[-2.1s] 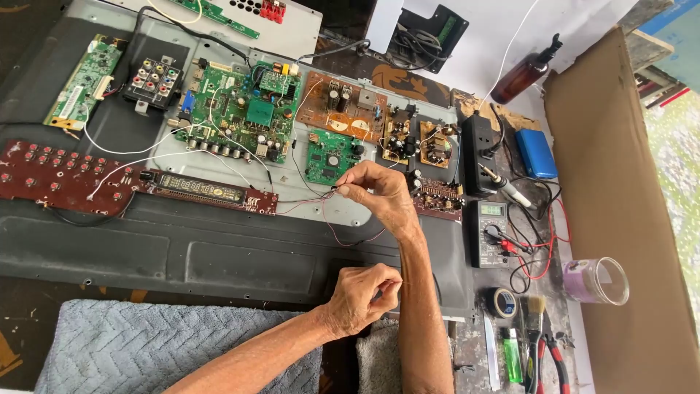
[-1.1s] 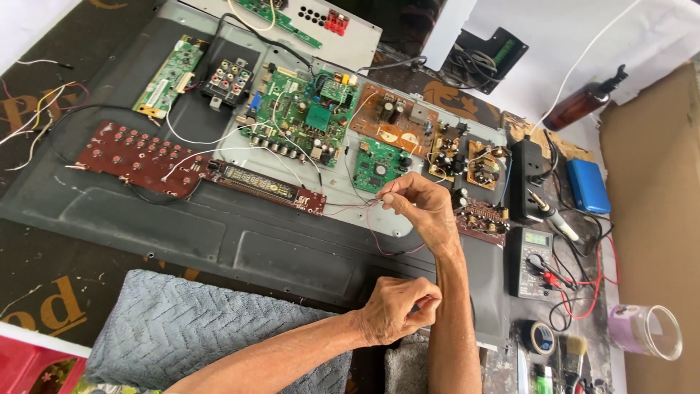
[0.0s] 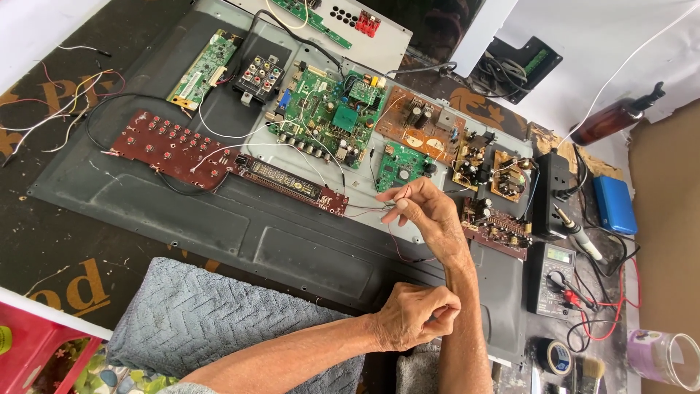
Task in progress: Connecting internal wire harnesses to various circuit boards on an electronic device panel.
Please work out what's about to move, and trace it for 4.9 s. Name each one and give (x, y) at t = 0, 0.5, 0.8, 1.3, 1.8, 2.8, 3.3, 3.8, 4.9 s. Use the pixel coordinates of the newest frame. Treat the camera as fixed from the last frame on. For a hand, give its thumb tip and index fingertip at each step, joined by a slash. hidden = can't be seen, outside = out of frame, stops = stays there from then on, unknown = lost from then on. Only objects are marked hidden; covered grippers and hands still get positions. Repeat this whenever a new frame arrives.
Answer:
right hand: (400, 200)/(400, 202) (396, 203)/(392, 202) (409, 197)/(407, 195) (403, 198)/(404, 199) (386, 214)/(379, 210) (454, 186)/(453, 185) (419, 202)/(419, 199) (403, 205)/(402, 204) (397, 204)/(398, 204)

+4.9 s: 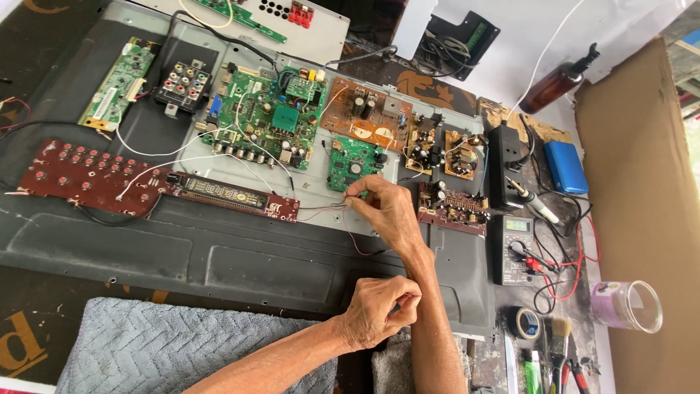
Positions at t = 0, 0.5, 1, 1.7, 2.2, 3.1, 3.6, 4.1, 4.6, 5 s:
right hand: (350, 200)/(350, 200) (352, 189)/(341, 183) (358, 195)/(340, 193) (461, 164)/(457, 165) (416, 183)/(415, 169) (419, 180)/(420, 176) (435, 175)/(434, 173) (427, 177)/(429, 169) (569, 185)/(563, 179) (566, 184)/(560, 178)

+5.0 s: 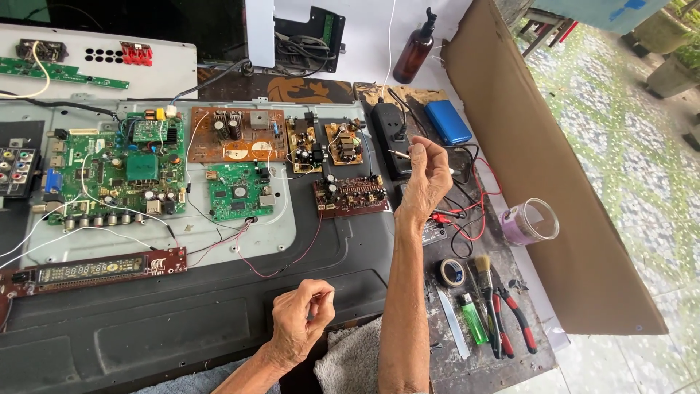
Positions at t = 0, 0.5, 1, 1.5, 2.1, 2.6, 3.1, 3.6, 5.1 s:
left hand: (325, 291)/(328, 295) (325, 290)/(328, 296) (324, 289)/(329, 295) (323, 290)/(328, 297) (325, 293)/(329, 295) (327, 293)/(331, 294) (326, 296)/(330, 302) (328, 300)/(331, 311) (322, 300)/(325, 307)
right hand: (420, 144)/(416, 140) (428, 146)/(422, 139) (432, 146)/(425, 139) (320, 169)/(314, 166) (282, 186)/(274, 184) (322, 170)/(326, 173) (328, 184)/(328, 186) (314, 198)/(314, 203) (273, 207)/(270, 200)

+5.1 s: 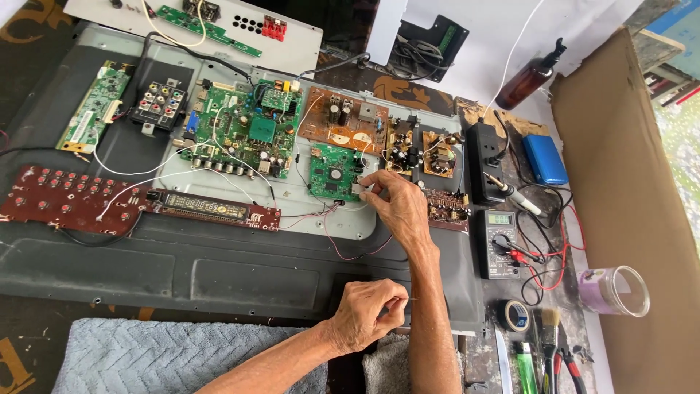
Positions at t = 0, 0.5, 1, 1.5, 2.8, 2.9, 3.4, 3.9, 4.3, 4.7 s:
left hand: (392, 296)/(396, 304) (386, 299)/(393, 304) (385, 306)/(391, 312) (389, 299)/(393, 303) (400, 301)/(392, 305) (401, 306)/(393, 305) (401, 308)/(390, 307) (383, 299)/(390, 307) stops

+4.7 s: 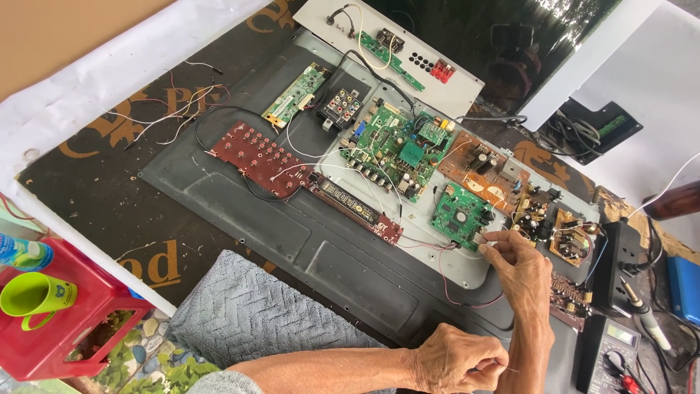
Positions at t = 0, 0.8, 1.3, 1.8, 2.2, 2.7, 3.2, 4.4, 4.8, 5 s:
left hand: (474, 360)/(492, 365) (481, 356)/(489, 367) (479, 359)/(491, 365) (483, 359)/(488, 369) (501, 367)/(492, 367) (490, 360)/(492, 366) (478, 358)/(492, 367) (470, 357)/(488, 365) stops

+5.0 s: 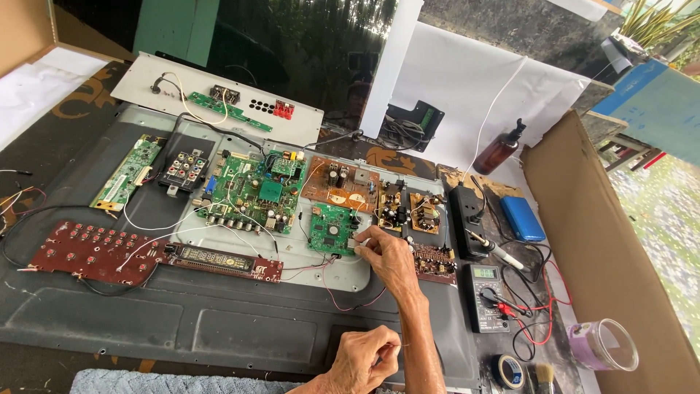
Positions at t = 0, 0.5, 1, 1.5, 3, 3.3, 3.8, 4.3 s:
left hand: (375, 352)/(389, 352) (381, 349)/(390, 354) (388, 344)/(393, 353) (384, 347)/(393, 353) stops
right hand: (357, 248)/(357, 244) (393, 232)/(391, 230) (405, 235)/(404, 233) (378, 232)/(379, 229) (347, 245)/(353, 239) (347, 247)/(352, 241) (335, 254)/(336, 251) (352, 246)/(355, 241)

